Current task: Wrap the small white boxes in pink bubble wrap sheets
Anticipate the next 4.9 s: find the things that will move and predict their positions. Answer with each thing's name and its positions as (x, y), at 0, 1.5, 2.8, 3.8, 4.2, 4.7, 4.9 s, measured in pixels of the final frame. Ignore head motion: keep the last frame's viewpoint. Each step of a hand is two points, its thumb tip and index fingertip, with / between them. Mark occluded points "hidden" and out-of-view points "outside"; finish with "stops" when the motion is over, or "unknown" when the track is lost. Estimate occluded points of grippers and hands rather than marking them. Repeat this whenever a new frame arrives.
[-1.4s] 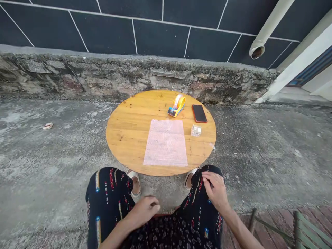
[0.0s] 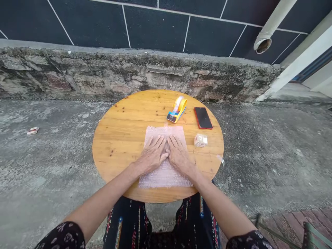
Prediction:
small white box: (201, 140) (177, 145) (165, 150) (165, 150) (163, 150) (167, 152) (166, 152)
left hand: (166, 154)/(166, 140) (147, 171)/(148, 162) (147, 172)/(148, 162) (157, 189)/(160, 182) (159, 175)/(162, 171) stops
right hand: (168, 150)/(167, 139) (177, 150)/(176, 138) (167, 156)/(166, 142) (178, 177)/(176, 177) (164, 153)/(161, 147) (168, 158)/(170, 147) (169, 158)/(169, 147)

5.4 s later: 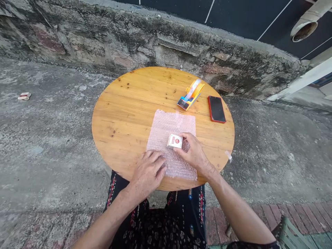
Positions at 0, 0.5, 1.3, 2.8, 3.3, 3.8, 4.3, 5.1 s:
small white box: (175, 142) (175, 141) (175, 142) (177, 140) (177, 140) (177, 140) (177, 136) (179, 135)
pink bubble wrap sheet: (172, 145) (172, 145) (172, 145) (176, 134) (176, 132) stops
left hand: (165, 165)/(168, 161) (165, 167)/(168, 163) (164, 168)/(168, 162) (165, 144)/(166, 146) (168, 139)/(168, 142) (166, 144)/(168, 146) (166, 144)/(169, 145) (169, 133)/(169, 132)
right hand: (176, 148)/(178, 137) (177, 148)/(178, 137) (176, 147)/(178, 137) (188, 151)/(189, 144) (186, 146)/(187, 132) (180, 144)/(173, 134) (179, 141)/(174, 134) (191, 134)/(188, 129)

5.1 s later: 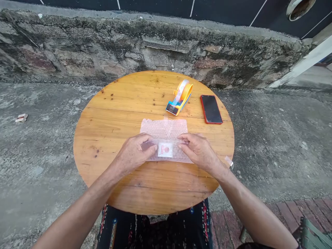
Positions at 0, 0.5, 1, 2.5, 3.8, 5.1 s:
pink bubble wrap sheet: (165, 141) (166, 141) (165, 139) (167, 139) (173, 139) (172, 138)
left hand: (155, 146)/(156, 146) (158, 145)/(157, 146) (157, 144)/(156, 145) (157, 148)/(154, 147) (162, 145)/(164, 145) (160, 160)/(168, 153)
right hand: (181, 144)/(178, 140) (181, 156)/(175, 151) (168, 161)/(161, 151) (169, 157)/(161, 151) (177, 161)/(165, 156) (175, 157)/(166, 156)

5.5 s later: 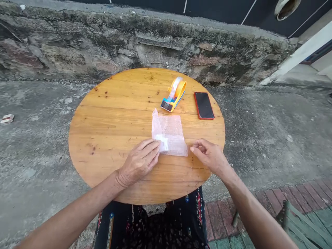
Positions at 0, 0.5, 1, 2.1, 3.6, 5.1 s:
pink bubble wrap sheet: (169, 136) (169, 134) (169, 134) (168, 135) (164, 134) (161, 133)
right hand: (192, 147)/(192, 145) (181, 134)/(183, 135) (178, 129)/(181, 130) (176, 139)/(180, 142) (168, 142)/(169, 141) (169, 148)/(160, 134)

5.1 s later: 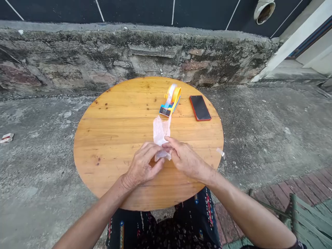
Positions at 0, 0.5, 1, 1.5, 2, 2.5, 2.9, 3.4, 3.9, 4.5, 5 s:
left hand: (162, 157)/(166, 152) (165, 150)/(166, 154) (165, 148)/(165, 152) (164, 149)/(165, 153) (165, 149)/(165, 152) stops
right hand: (171, 151)/(162, 139) (172, 146)/(162, 138) (172, 135)/(166, 135) (166, 135)/(163, 138) (167, 136)/(163, 136) (170, 140)/(163, 143) (172, 137)/(166, 139) (164, 124)/(157, 118) (162, 126)/(158, 120) (162, 125)/(160, 120) (162, 126)/(164, 126)

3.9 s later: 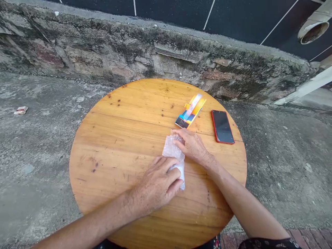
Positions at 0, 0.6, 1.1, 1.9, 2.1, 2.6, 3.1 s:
right hand: (175, 141)/(172, 132) (175, 140)/(175, 133) (175, 141)/(177, 141) (177, 140)/(179, 143) (179, 140)/(180, 143) (179, 141)/(179, 140) (178, 149)/(178, 151)

